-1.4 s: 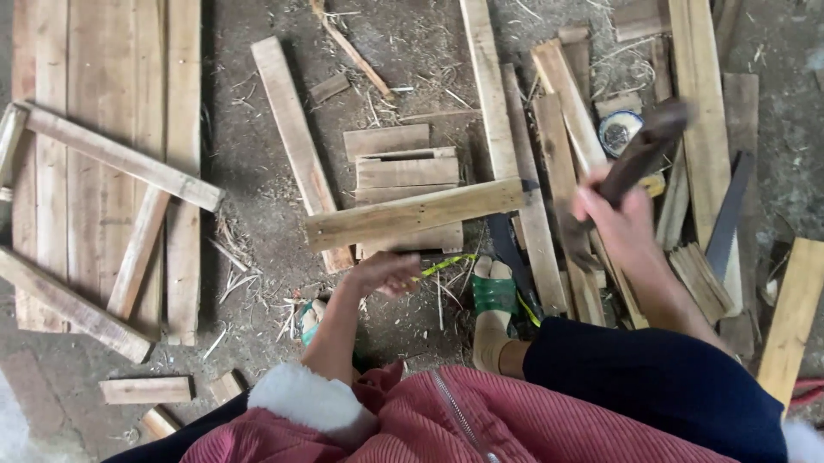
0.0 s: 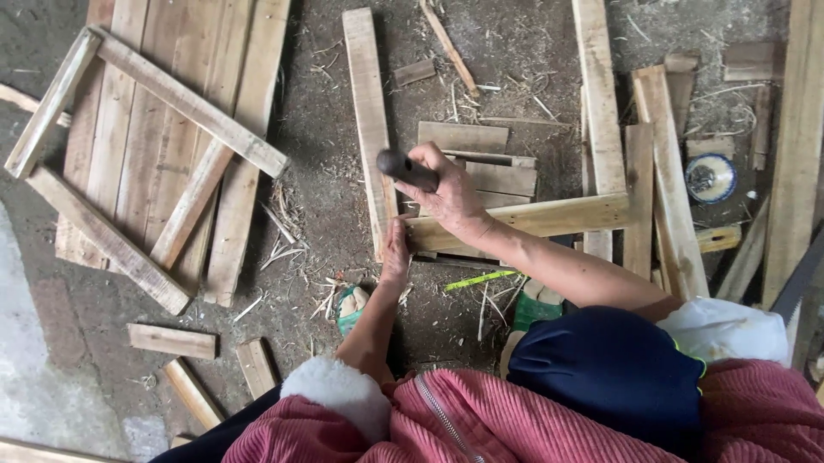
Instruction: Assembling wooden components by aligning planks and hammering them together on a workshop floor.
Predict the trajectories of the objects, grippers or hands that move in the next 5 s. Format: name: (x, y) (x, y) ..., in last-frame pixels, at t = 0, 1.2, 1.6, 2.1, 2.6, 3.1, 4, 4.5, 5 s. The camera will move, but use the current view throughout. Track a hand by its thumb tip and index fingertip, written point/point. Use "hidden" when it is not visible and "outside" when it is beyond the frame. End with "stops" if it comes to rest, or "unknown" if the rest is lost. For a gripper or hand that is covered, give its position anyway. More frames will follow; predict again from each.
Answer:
L-shaped assembly of two nailed planks: (534, 219) (530, 219) (534, 223) (533, 220) (538, 233) (544, 228) (563, 221) (546, 224) (566, 223)
claw hammer with black handle: (418, 176) (378, 214) (362, 228) (404, 162) (375, 224) (388, 216) (536, 136) (680, 198) (681, 319)
left hand: (399, 217)/(412, 212) (402, 226)/(409, 216) (400, 220)/(404, 211) (403, 210)/(411, 203) (413, 213)/(418, 207) (426, 244)/(419, 222) (448, 224)/(441, 217) (512, 217)/(518, 218) (549, 220)/(553, 228)
right hand: (395, 186)/(407, 172) (373, 240)/(368, 217) (349, 245)/(346, 229) (389, 191)/(401, 191) (363, 228)/(369, 218) (381, 224)/(377, 210) (498, 130)/(505, 143) (613, 193)/(626, 202) (649, 322)/(667, 330)

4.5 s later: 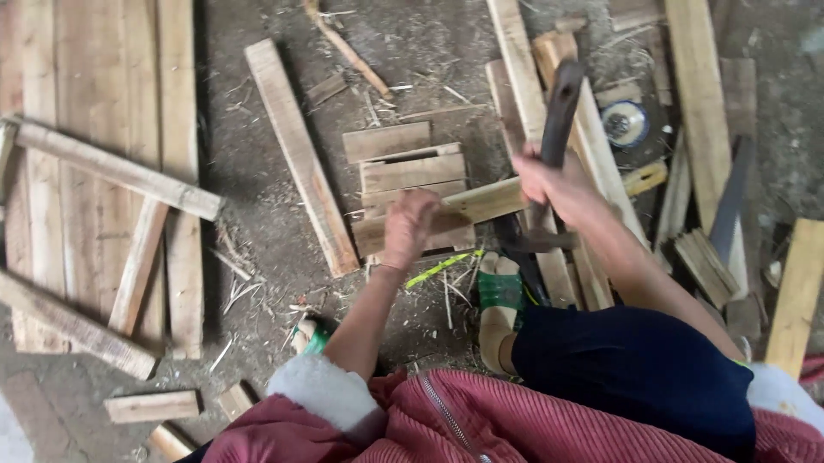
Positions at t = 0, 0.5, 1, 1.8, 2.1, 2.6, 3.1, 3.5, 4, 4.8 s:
claw hammer with black handle: (551, 154) (609, 266) (603, 269) stops
pale plank with reddish streak: (301, 157) (301, 157) (301, 157) (295, 149) (293, 139) (338, 108) (352, 111) (355, 108) stops
left hand: (440, 207)/(445, 206) (470, 202)/(475, 208) (488, 210)/(486, 204) (347, 240)/(312, 234) (344, 226)/(314, 221) (378, 195)/(350, 185) (369, 191)/(354, 175) (391, 170)/(350, 149) (384, 178)/(352, 148) (355, 184)/(348, 167)
right hand: (514, 163)/(528, 168) (595, 275)/(613, 279) (560, 191)/(561, 193) (475, 232)/(467, 188) (479, 227)/(461, 188) (497, 213)/(473, 170) (503, 210)/(482, 172) (505, 210)/(484, 171) (501, 210)/(481, 169) (496, 208)/(479, 168)

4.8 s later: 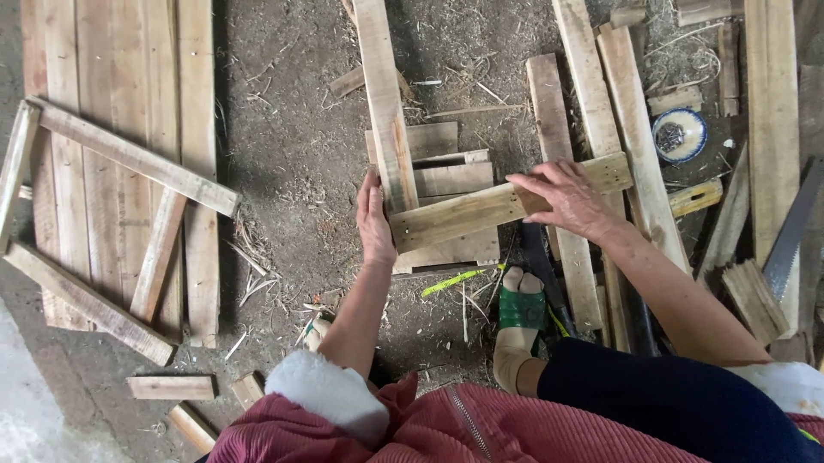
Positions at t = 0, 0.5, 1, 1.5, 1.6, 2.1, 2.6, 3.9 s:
left hand: (376, 191)/(370, 171) (387, 201)/(383, 182) (393, 212)/(384, 190) (400, 159)/(380, 152) (403, 152)/(381, 147) (388, 154)/(391, 151) (387, 149)/(386, 148) (181, 258)/(182, 255)
right hand: (526, 222)/(512, 177) (524, 217)/(510, 175) (526, 219)/(513, 176) (605, 161)/(621, 146) (602, 160)/(622, 146) (605, 148)/(618, 155) (607, 155)/(616, 161) (511, 279)/(510, 261)

